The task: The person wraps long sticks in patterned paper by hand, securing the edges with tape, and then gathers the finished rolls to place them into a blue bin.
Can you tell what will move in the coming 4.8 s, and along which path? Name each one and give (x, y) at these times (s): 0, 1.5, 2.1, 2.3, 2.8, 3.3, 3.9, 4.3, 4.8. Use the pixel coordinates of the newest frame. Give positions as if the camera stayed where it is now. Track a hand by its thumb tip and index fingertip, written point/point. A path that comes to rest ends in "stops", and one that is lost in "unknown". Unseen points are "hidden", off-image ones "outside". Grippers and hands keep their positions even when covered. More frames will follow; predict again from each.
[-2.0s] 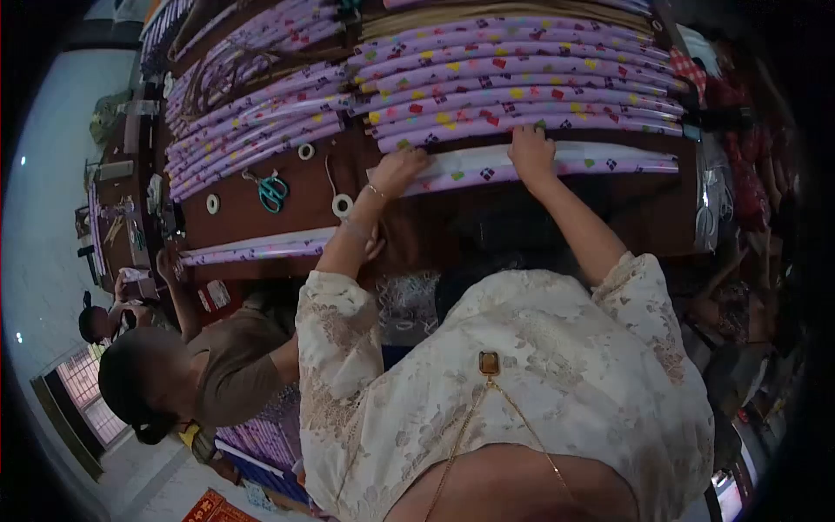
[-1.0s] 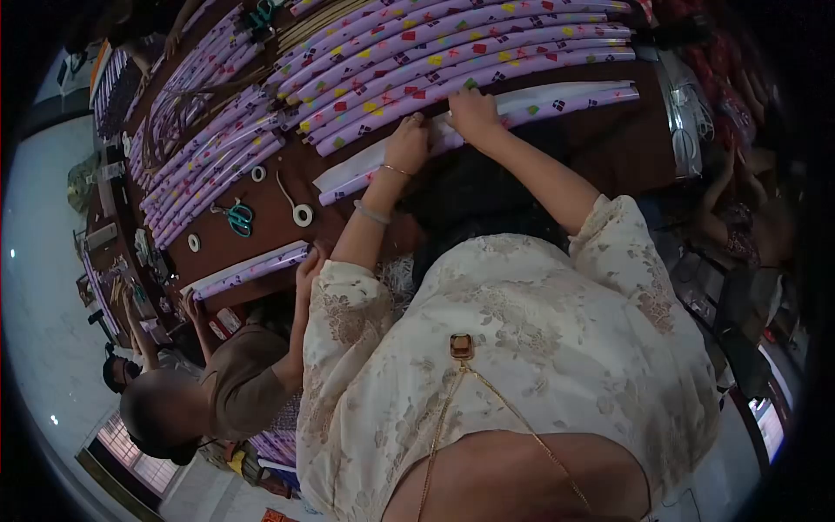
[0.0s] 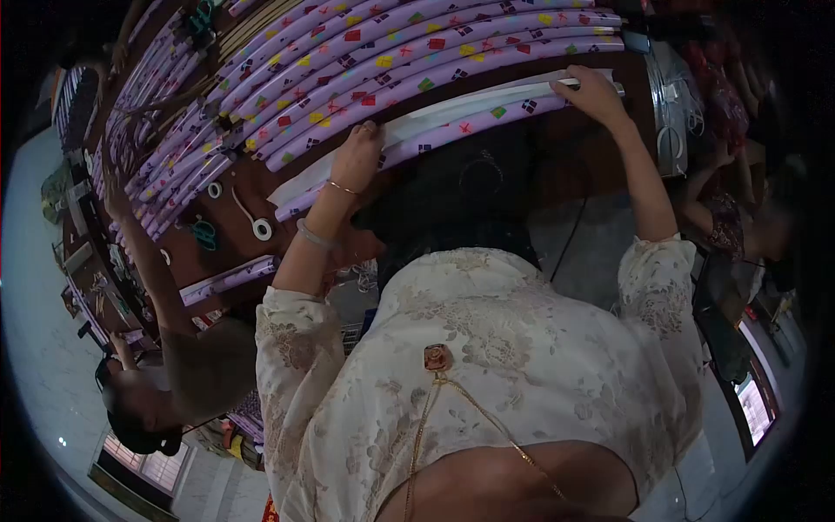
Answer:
purple patterned paper roll: (437, 129) (435, 134) (448, 131) (458, 127) (474, 121) (484, 114) (477, 115) (491, 115) (509, 114)
white tape roll: (569, 82) (552, 84) (552, 85) (555, 84) (611, 81) (612, 79) (610, 78) (614, 79) (634, 89)
left hand: (381, 163)/(383, 135) (371, 152)/(381, 134) (516, 115)/(528, 112) (520, 106)/(529, 101) (527, 102)/(531, 92) (525, 100)/(532, 90) (526, 99)/(530, 90) (586, 88)/(592, 84) (582, 88)/(591, 82)
right hand: (556, 83)/(569, 78) (547, 89)/(560, 82) (548, 90)/(561, 82) (548, 90)/(563, 85) (602, 81)/(608, 83) (600, 79)/(616, 77) (601, 79)/(616, 76) (606, 80)/(622, 76) (630, 96)/(637, 90)

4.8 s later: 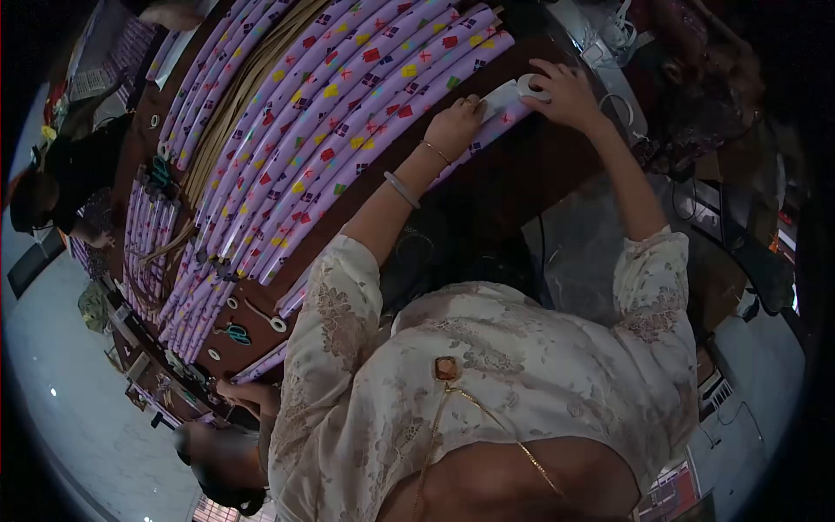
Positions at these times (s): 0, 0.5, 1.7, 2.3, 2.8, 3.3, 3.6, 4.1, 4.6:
purple patterned paper roll: (411, 185) (412, 188) (419, 185) (416, 180) (417, 183) (416, 183) (415, 181) (411, 195) (382, 220)
white tape roll: (531, 87) (530, 82) (537, 78) hidden hidden (547, 71) (548, 71) (548, 71) (540, 87)
left hand: (472, 121)/(479, 108) (474, 118)/(489, 99) (515, 79)/(512, 82) (511, 84)/(507, 84) (512, 81)/(509, 82) (511, 83)/(509, 84) (508, 80)/(504, 81) (507, 112)/(504, 77) (268, 304)/(259, 301)
right hand: (528, 99)/(536, 84) (525, 85)/(536, 76) (534, 90)/(544, 80) (531, 83)/(527, 78) (532, 83)/(526, 77) (534, 88)/(530, 81) (531, 90)/(529, 82) (539, 83)/(536, 73) (537, 80)/(547, 49)

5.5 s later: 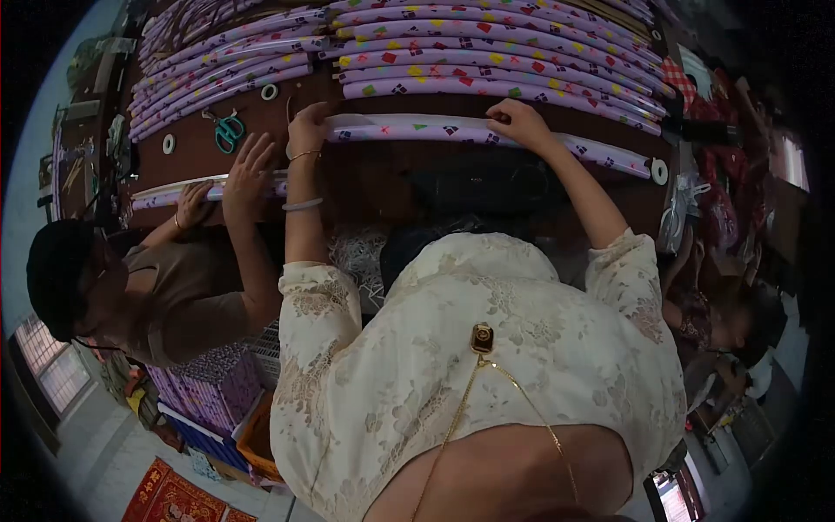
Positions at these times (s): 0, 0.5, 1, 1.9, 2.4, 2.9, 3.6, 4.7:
purple patterned paper roll: (489, 132) (492, 133) (489, 133) (498, 133) (514, 131) (516, 132) (512, 130) (505, 128)
left hand: (327, 119)/(324, 102) (329, 118)/(327, 107) (324, 122)/(323, 116) (324, 121)/(322, 116) (346, 113)/(348, 108) (345, 110)/(349, 106) (346, 115)/(347, 110) (352, 120)/(346, 107)

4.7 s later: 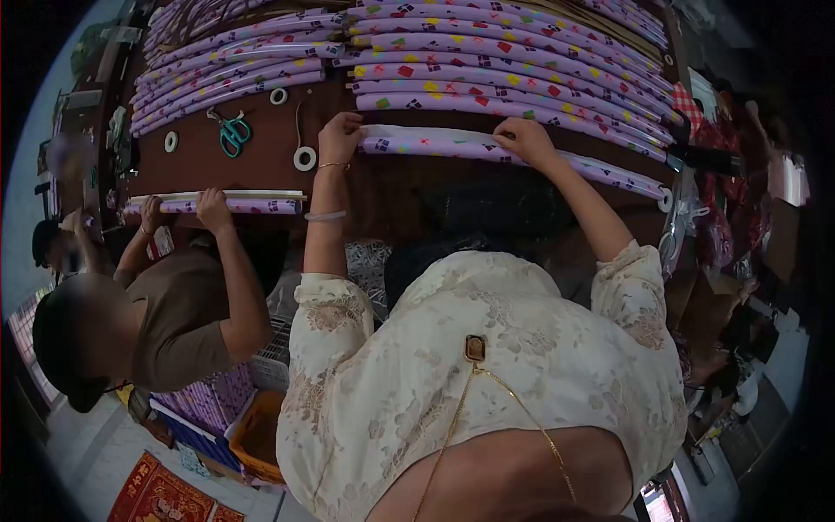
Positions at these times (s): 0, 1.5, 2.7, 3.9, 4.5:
purple patterned paper roll: (515, 149) (508, 150) (497, 146) (534, 171) (518, 164)
left hand: (364, 131)/(358, 118) (365, 135)/(353, 120) (420, 143)/(425, 129) (435, 168)/(432, 144) (433, 164)/(430, 141)
right hand: (496, 139)/(499, 135) (376, 127)/(382, 122) (536, 154)/(541, 149) (680, 222)/(677, 220) (658, 89)/(658, 86)

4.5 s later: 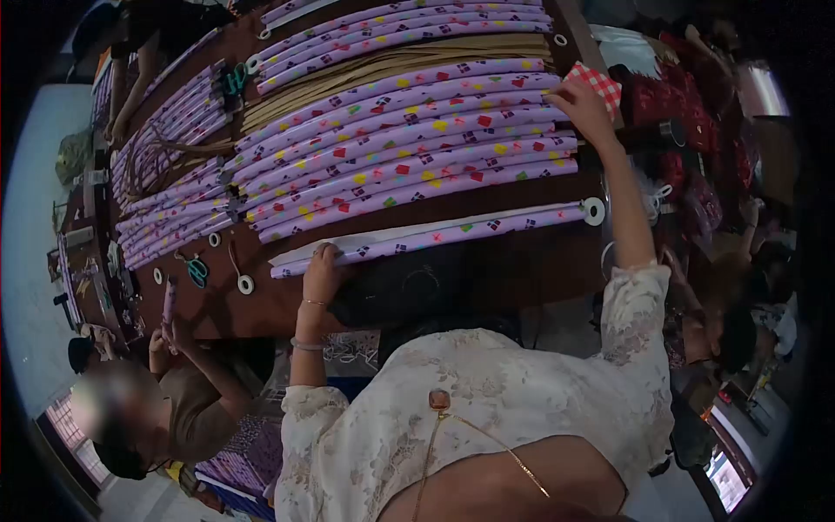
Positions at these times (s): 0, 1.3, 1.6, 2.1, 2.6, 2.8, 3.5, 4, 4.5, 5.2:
purple patterned paper roll: (428, 235) (416, 223) stops
long flat brown stick: hidden (311, 111) (334, 164) (378, 254) (389, 231) stops
left hand: (345, 267)/(335, 250) (299, 197)/(281, 175) (261, 203)/(259, 183) (275, 291)/(275, 285) (274, 261)/(274, 258) (273, 259)/(273, 255) (272, 261)/(271, 256) (276, 260)/(273, 254) (277, 256)/(273, 251) (279, 253)/(274, 249)
right hand: (551, 97)/(552, 91) (363, 68)/(375, 60) (446, 142)/(449, 113) (518, 213)/(524, 211) (504, 210)/(509, 206) (497, 208)/(502, 202) (495, 207)/(502, 204) (494, 204)/(500, 200) (494, 202)/(505, 198) (500, 199)/(514, 204)

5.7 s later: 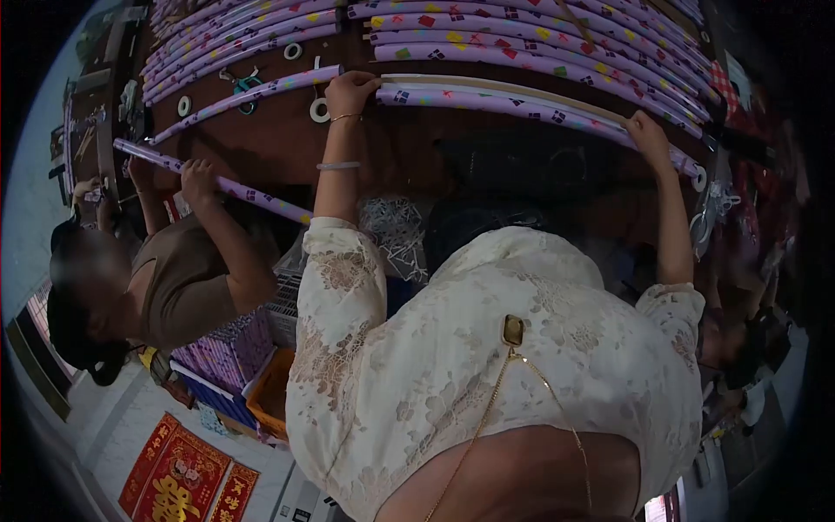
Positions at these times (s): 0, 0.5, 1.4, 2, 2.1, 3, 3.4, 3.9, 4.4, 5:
purple patterned paper roll: (538, 111) (554, 112) (558, 112) (566, 114) (568, 115) (584, 122) (587, 122) (610, 127) (608, 127) (583, 118)
long flat brown stick: (532, 93) (546, 95) (550, 95) (557, 97) (560, 98) (570, 103) (571, 102) (589, 107) (586, 108) (566, 101)
left hand: (380, 81)/(371, 77) (381, 81)/(371, 77) (381, 80)/(370, 77) (379, 80)/(369, 77) (380, 80)/(369, 76) (371, 74)/(364, 75) (377, 80)/(364, 76) (375, 79)/(362, 77) (373, 81)/(360, 78) (371, 77)/(352, 74)
right hand: (627, 121)/(633, 126) (624, 121)/(630, 125) (621, 118)/(628, 123) (627, 121)/(636, 120) (629, 123)/(640, 121) (656, 141)/(659, 140) (671, 148)/(671, 146) (688, 161)/(689, 164) (699, 170)/(703, 169) (673, 166)/(678, 153)

